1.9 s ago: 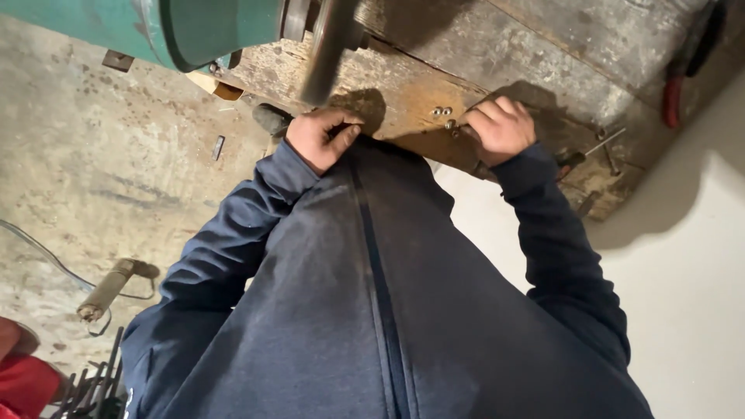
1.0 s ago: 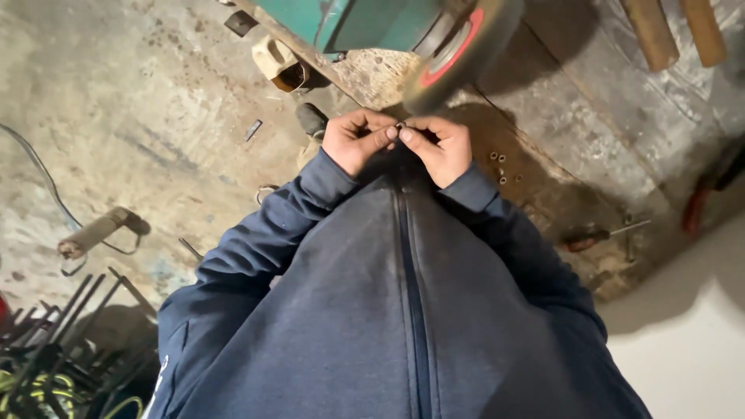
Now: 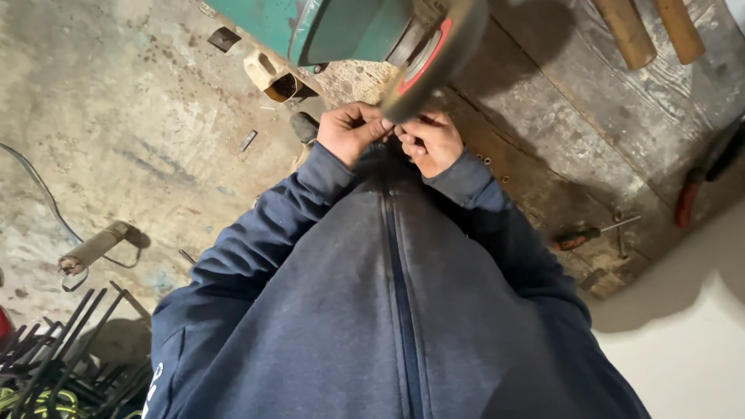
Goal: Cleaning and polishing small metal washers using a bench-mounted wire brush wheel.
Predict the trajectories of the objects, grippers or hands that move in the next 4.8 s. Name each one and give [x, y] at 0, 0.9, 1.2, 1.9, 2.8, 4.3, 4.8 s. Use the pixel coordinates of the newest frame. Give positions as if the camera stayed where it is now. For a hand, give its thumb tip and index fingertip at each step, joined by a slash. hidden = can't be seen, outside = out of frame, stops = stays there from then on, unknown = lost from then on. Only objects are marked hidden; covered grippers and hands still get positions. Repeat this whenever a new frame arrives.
left hand: [386, 121]/[387, 118] [376, 151]/[376, 144] [380, 141]/[379, 129] [387, 119]/[387, 116] [381, 140]/[384, 132] [383, 139]/[384, 132] [379, 149]/[376, 142]
right hand: [406, 119]/[403, 116] [389, 144]/[391, 135] [396, 138]/[395, 138] [406, 116]/[404, 118] [405, 140]/[405, 140] [398, 136]/[395, 134] [389, 145]/[395, 137]

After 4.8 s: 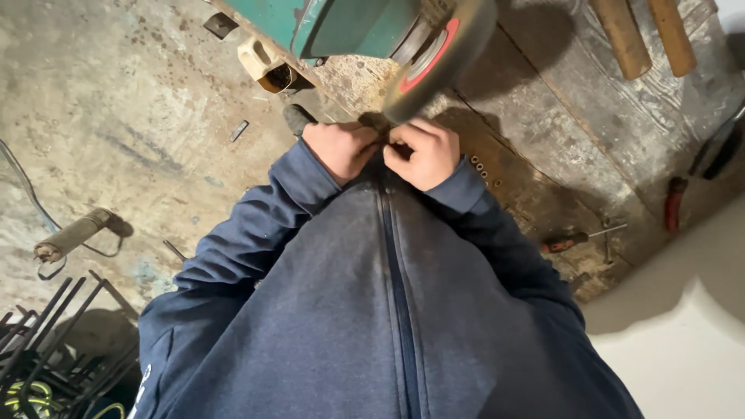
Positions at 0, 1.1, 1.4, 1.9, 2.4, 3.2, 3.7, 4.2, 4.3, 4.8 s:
small metal washer: hidden [389, 122] [390, 122] [378, 142] hidden hidden hidden hidden hidden hidden
small metal washer: [497, 183] [497, 183] [497, 183] [497, 183] hidden hidden [517, 177] [398, 124] [392, 122] [399, 127]
left hand: [376, 149]/[373, 142] [385, 118]/[387, 118] [386, 114]/[387, 111] [371, 152]/[378, 138] [265, 133]/[267, 134] [299, 145]/[301, 139] [327, 139]/[329, 129] [388, 130]/[389, 125] stops
right hand: [386, 145]/[393, 138] [403, 119]/[402, 120] [406, 115]/[401, 115] [386, 145]/[386, 142] [377, 178]/[380, 174] [520, 197]/[529, 190] [504, 175]/[514, 173] [401, 131]/[397, 129] [397, 128]/[398, 131] [405, 126]/[403, 128]

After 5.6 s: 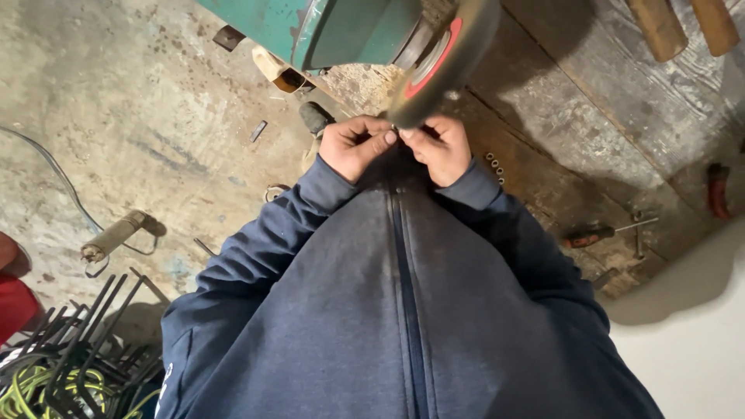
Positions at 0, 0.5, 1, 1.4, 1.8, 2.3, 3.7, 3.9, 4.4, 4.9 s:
left hand: [390, 137]/[393, 130] [372, 149]/[379, 135] [388, 141]/[384, 132] [379, 124]/[381, 120] [391, 127]/[392, 124] [391, 121]/[390, 120] [390, 127]/[390, 123] [390, 122]/[390, 120] [387, 140]/[389, 130] [379, 154]/[378, 141]
right hand: [406, 132]/[405, 137] [395, 145]/[401, 133] [397, 134]/[399, 129] [398, 135]/[398, 135] [410, 122]/[408, 124] [413, 121]/[408, 121] [406, 123]/[403, 124] [411, 118]/[407, 118] [406, 135]/[403, 138] [392, 148]/[396, 140]

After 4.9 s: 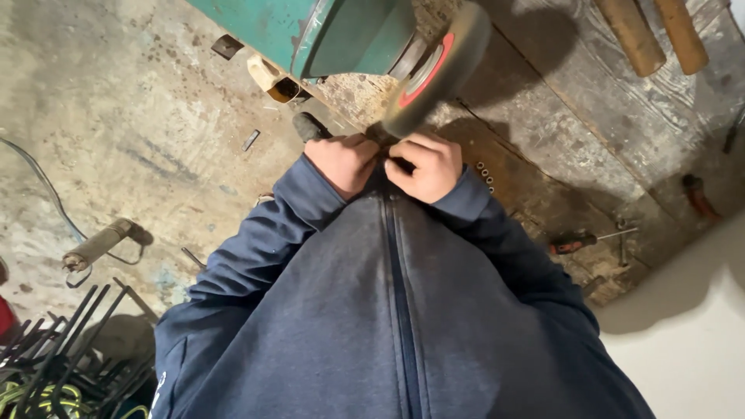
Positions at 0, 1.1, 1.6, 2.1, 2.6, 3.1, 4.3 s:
left hand: [375, 163]/[374, 150] [387, 132]/[384, 126] [386, 131]/[383, 127] [388, 134]/[385, 130] [380, 157]/[381, 152] [309, 145]/[308, 144] [299, 155]/[301, 149]
right hand: [389, 157]/[392, 149] [404, 132]/[397, 131] [406, 130]/[403, 128] [406, 130]/[402, 130] [396, 153]/[392, 148] [379, 176]/[383, 172] [449, 239]/[456, 236]

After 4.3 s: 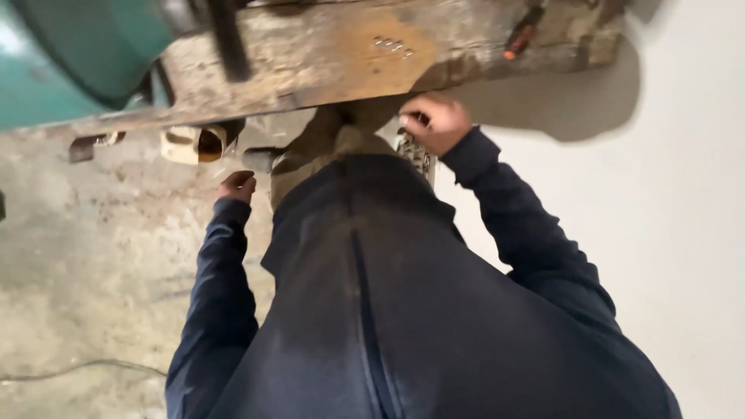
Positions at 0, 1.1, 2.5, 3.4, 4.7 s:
small metal washer: [378, 41] [387, 52] [277, 89] [277, 90] [272, 92]
left hand: [255, 177]/[254, 171] [401, 60]/[391, 37] [269, 96]/[264, 92] [265, 96]/[264, 94] [261, 100]/[254, 97]
right hand: [405, 118]/[409, 111] [444, 61]/[439, 57] [278, 80]/[277, 81] [278, 80]/[277, 83] [276, 86]/[272, 86]

